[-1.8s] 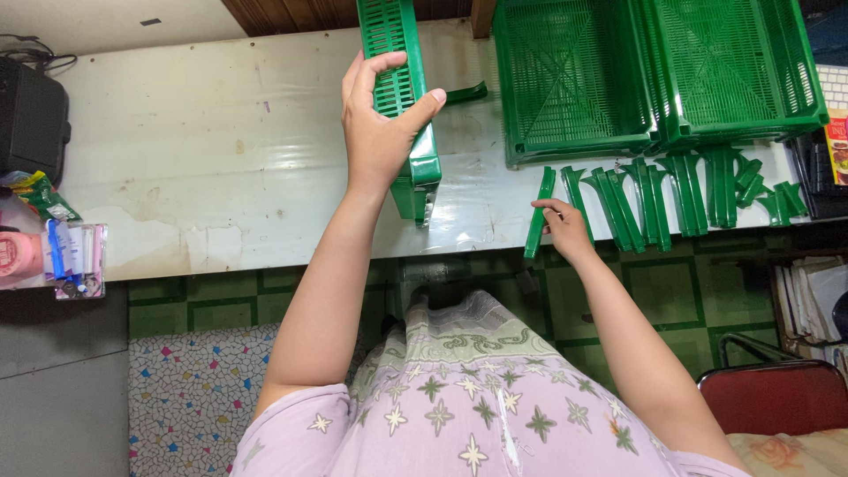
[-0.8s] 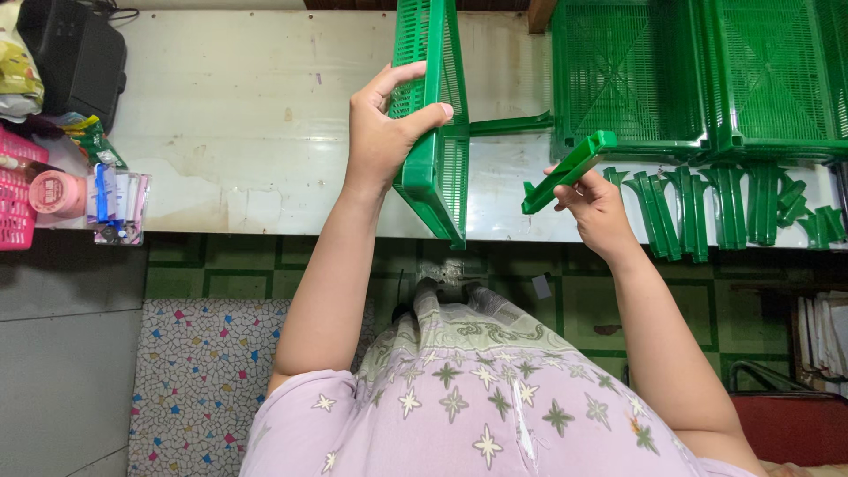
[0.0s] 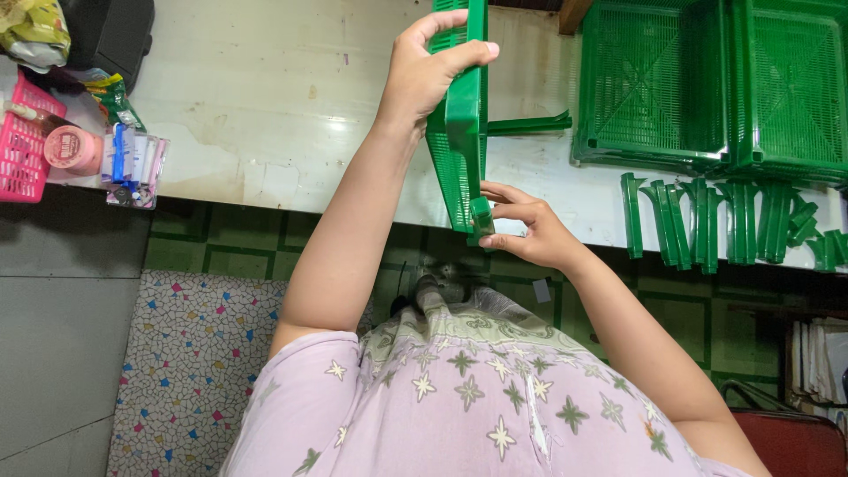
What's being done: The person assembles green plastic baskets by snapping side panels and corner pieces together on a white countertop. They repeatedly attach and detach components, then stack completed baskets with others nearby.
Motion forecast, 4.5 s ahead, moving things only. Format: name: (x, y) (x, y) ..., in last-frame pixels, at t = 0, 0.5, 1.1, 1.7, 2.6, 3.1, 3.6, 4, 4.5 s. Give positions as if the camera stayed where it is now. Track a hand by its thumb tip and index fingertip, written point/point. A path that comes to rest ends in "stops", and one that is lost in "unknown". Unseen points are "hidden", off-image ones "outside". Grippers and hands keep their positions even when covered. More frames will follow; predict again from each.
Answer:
green plastic basket: (460, 113) (476, 118) (476, 158) (478, 135) (465, 123) (463, 115) stops
green plastic basket leg: (481, 216) (491, 187) (511, 123) (502, 107) (547, 155) (573, 171) (572, 150) (601, 163) (575, 165)
left hand: (491, 49)/(474, 16) (430, 44)/(439, 17) (472, 187)/(461, 109) (488, 207)/(478, 133) (483, 171)/(482, 118) (487, 162)/(481, 112) (482, 160)/(477, 112) (481, 161)/(475, 114) (509, 187)/(505, 136)
right hand: (486, 247)/(479, 224) (488, 207)/(482, 189) (512, 112)/(499, 125) (502, 97)/(491, 111) (556, 154)/(574, 117) (570, 178)/(575, 135) (562, 169)/(558, 170) (562, 160)/(573, 175) (577, 155)/(564, 160)

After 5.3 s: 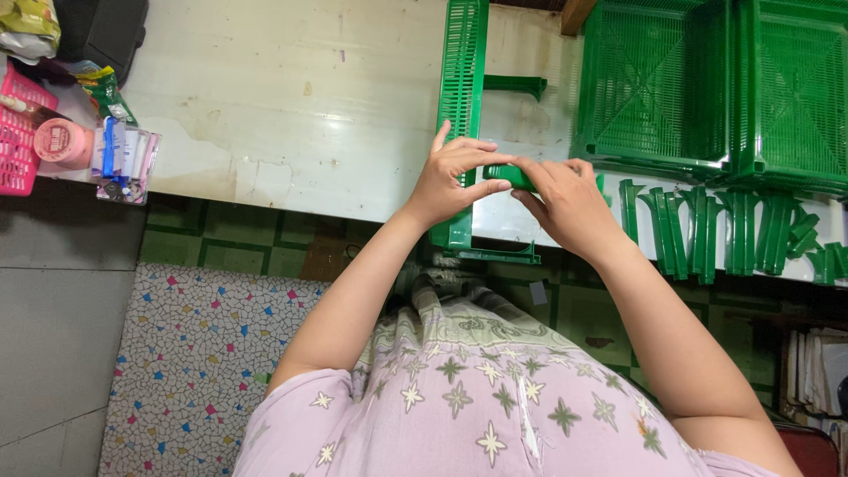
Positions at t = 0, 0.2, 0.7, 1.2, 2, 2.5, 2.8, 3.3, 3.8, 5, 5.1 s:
green plastic basket: (461, 113) (461, 113) (460, 127) (459, 139) (466, 124) (463, 122) (465, 122) (462, 120) (467, 116) (507, 97) (507, 97)
green plastic basket leg: (537, 179) (535, 215) (533, 251) (537, 273) (547, 274) (550, 273) (547, 271) (545, 265) (550, 251) (585, 224) (585, 224)
left hand: (507, 190)/(509, 163) (490, 181)/(490, 144) (449, 199)/(462, 164) (455, 241)/(476, 185) (475, 251)/(503, 180) (487, 263)/(506, 178) (481, 253)/(492, 168) (482, 242)/(484, 169) (508, 221)/(502, 171) (638, 224)/(646, 168) (639, 222)/(647, 167)
right hand: (514, 195)/(515, 161) (511, 226)/(510, 196) (507, 266)/(505, 235) (503, 284)/(523, 266) (505, 281)/(528, 264) (509, 280)/(526, 262) (504, 278)/(527, 261) (500, 274)/(515, 253) (499, 266)/(509, 243) (650, 222)/(658, 206) (638, 228)/(647, 212)

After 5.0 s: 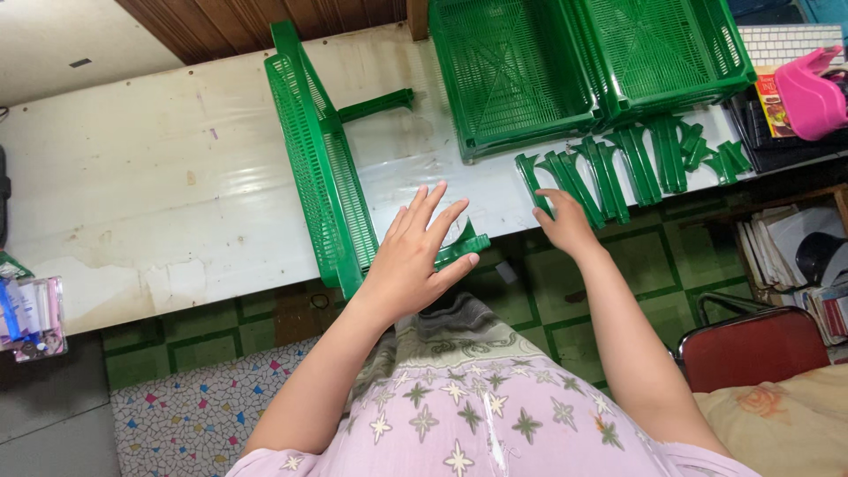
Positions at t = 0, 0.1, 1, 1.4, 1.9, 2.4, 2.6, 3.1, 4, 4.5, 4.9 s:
green plastic basket: (318, 166) (318, 166) (318, 166) (318, 166) (318, 166) (318, 166) (318, 166) (318, 166) (301, 205) (299, 241) (322, 237)
green plastic basket leg: (440, 257) (440, 257) (440, 257) (440, 257) (440, 257) (440, 257) (440, 257) (440, 257) (441, 243) (419, 156) (386, 89)
green plastic basket leg: (534, 186) (534, 186) (540, 175) (536, 160) (537, 155) (469, 176) (438, 179) (463, 196) (480, 188) (478, 186) (472, 187)
left hand: (474, 260)/(463, 202) (475, 258)/(465, 200) (465, 251)/(450, 198) (450, 244)/(430, 197) (447, 260)/(432, 212) (408, 247)/(393, 219) (372, 231)/(367, 210) (345, 196)/(343, 160) (329, 236)/(321, 212) (332, 224)/(307, 208) (364, 191)/(333, 187)
right hand: (535, 210)/(537, 192) (532, 215)/(534, 197) (542, 206)/(538, 188) (538, 193)/(549, 157) (505, 203)/(539, 120) (467, 205)/(461, 177) (472, 205)/(481, 199) (480, 223)/(478, 194) (493, 215)/(497, 187) (488, 215)/(493, 187) (483, 217)/(487, 188)

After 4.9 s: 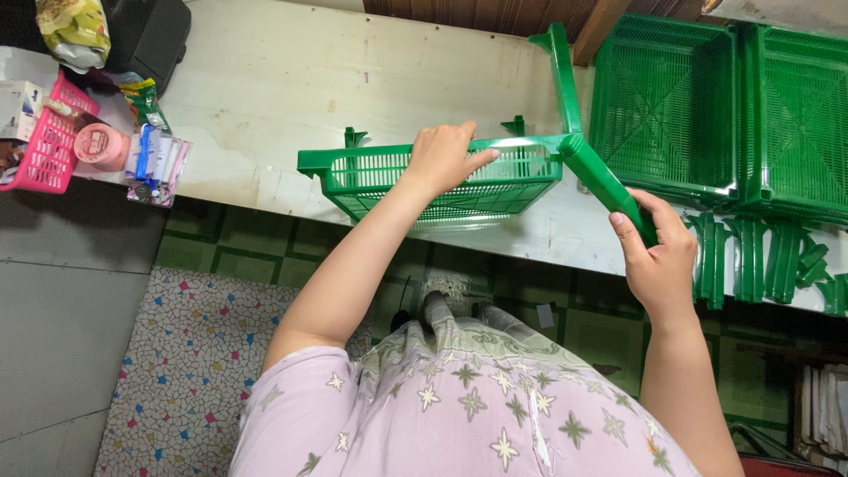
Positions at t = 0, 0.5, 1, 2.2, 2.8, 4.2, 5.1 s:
green plastic basket: (437, 179) (478, 159) (497, 140) (504, 145) (504, 145) (510, 157) (506, 152)
green plastic basket leg: (564, 77) (527, 22) (429, 9) hidden hidden hidden hidden
green plastic basket leg: (607, 188) (601, 190) (597, 189) (538, 175) (515, 212) (450, 234) (442, 257)
left hand: (498, 155)/(469, 141) (483, 126)/(492, 116) (493, 104)/(491, 83) (493, 141)/(493, 85) (475, 224)/(478, 197) (493, 268)/(468, 200) (474, 274)/(446, 255)
right hand: (613, 215)/(628, 192) (608, 216)/(621, 192) (606, 216)/(617, 191) (552, 220)/(562, 190) (532, 224)/(539, 183) (496, 255)/(493, 224) (575, 223)/(561, 177)

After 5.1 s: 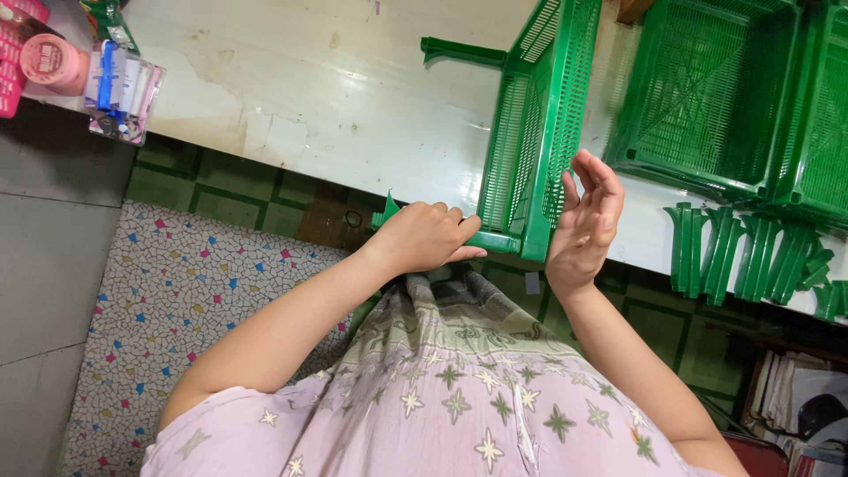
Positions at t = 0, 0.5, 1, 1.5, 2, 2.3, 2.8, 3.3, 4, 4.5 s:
green plastic basket: (541, 126) (539, 123) (543, 125) (542, 128) (542, 124) (539, 127) (541, 123) (543, 117) (549, 104) (553, 109)
green plastic basket leg: (448, 232) (449, 235) (446, 241) (450, 242) (449, 243) (449, 241) (448, 237) (450, 224) (450, 206) (469, 196)
left hand: (482, 254)/(453, 229) (480, 262)/(455, 233) (486, 265)/(454, 241) (492, 270)/(462, 245) (496, 270)/(463, 250) (495, 270)/(465, 246) (491, 263)/(465, 238) (490, 247)/(468, 213) (351, 160)/(355, 153) (396, 192)/(397, 193)
right hand: (608, 218)/(597, 160) (602, 220)/(584, 159) (582, 220)/(562, 155) (582, 219)/(566, 152) (574, 216)/(561, 150) (561, 214)/(548, 155) (540, 215)/(514, 181) (515, 202)/(507, 178) (487, 230)/(491, 204) (502, 222)/(505, 200)

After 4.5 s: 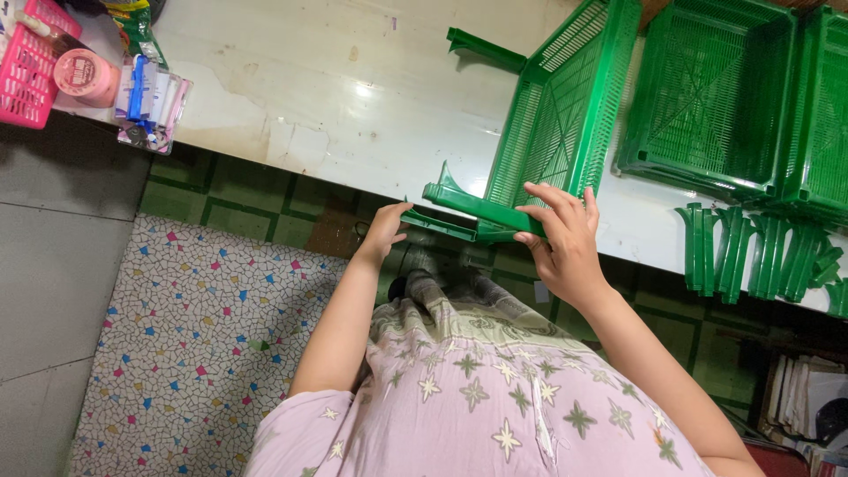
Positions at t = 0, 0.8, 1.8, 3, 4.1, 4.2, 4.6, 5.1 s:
green plastic basket: (563, 122) (550, 114) (543, 119) (491, 100) (478, 59) (482, 59) (489, 51) (499, 40)
green plastic basket leg: hidden hidden (657, 20) outside outside outside outside outside
green plastic basket leg: (480, 207) (580, 181) (621, 219) (634, 122) (619, 17) (621, 11) outside outside
left hand: (406, 202)/(406, 203) (403, 162)/(400, 150) (470, 177)/(466, 159) (525, 236)/(499, 214) (586, 168)/(537, 159) (589, 162)/(540, 153) (574, 153)/(540, 133) (628, 175)/(640, 132)
right hand: (517, 234)/(520, 212) (582, 213)/(593, 197) (596, 231)/(607, 216) (546, 217)/(561, 177) (551, 197)/(551, 193) (550, 191)/(549, 187) (539, 187)/(547, 161) (655, 176)/(667, 169)

